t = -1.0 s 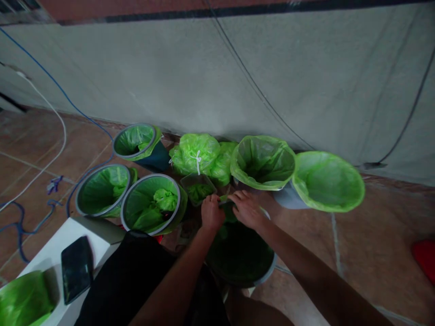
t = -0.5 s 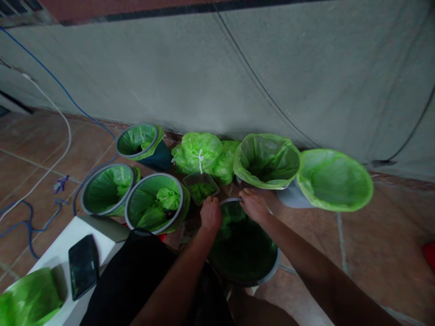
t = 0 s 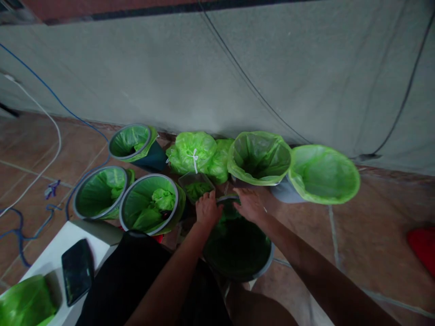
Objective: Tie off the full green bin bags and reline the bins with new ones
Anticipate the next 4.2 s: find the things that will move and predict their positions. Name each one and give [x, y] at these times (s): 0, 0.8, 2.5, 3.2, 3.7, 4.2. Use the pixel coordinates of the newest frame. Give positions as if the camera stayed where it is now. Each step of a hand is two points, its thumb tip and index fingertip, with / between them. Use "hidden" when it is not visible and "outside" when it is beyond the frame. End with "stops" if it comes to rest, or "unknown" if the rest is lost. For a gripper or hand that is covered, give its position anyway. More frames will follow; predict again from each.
teal bin with grey rim and green liner: [238, 243] [239, 241] [237, 237] [241, 227] stops
left hand: [221, 207]/[215, 194] [231, 208]/[226, 190] [204, 234]/[201, 227] [208, 220]/[207, 213] [208, 220]/[206, 215] [214, 234]/[204, 227]
right hand: [236, 203]/[234, 193] [250, 206]/[253, 194] [274, 247]/[272, 243] [280, 240]/[278, 234] unknown

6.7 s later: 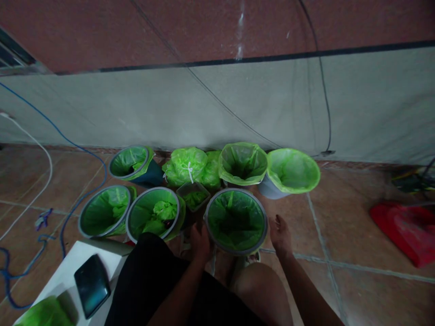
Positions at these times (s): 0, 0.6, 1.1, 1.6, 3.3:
left hand: [204, 226]/[200, 222] [211, 222]/[201, 215] [209, 221]/[207, 217] [214, 228]/[207, 222] [213, 217]/[212, 213]
right hand: [269, 217]/[273, 212] [261, 214]/[264, 207] [264, 226]/[265, 224] [255, 236]/[255, 234] [269, 214]/[267, 214]

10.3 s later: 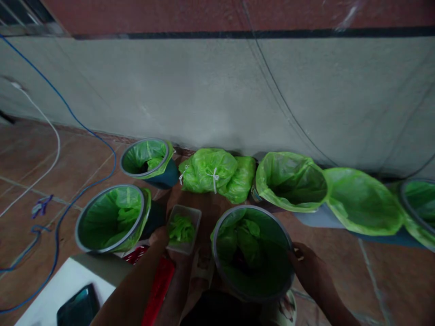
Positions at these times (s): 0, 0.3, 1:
small clear tub of green scraps: hidden [177, 233] [173, 242]

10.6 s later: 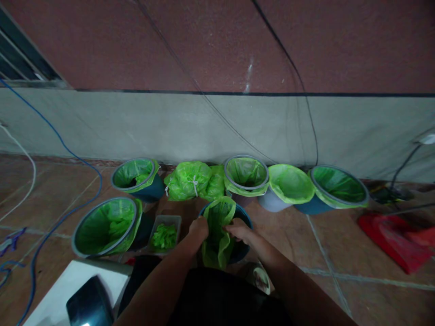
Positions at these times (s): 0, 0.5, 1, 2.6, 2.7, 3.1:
filled green drawstring bag: [218, 231] [227, 222] [227, 223] [223, 228] [223, 229] [224, 231]
right hand: [221, 227]/[225, 230] [255, 221]/[258, 223] [253, 201]/[257, 202] [248, 224]/[250, 219] [246, 229]/[251, 226] [234, 211]/[240, 224]

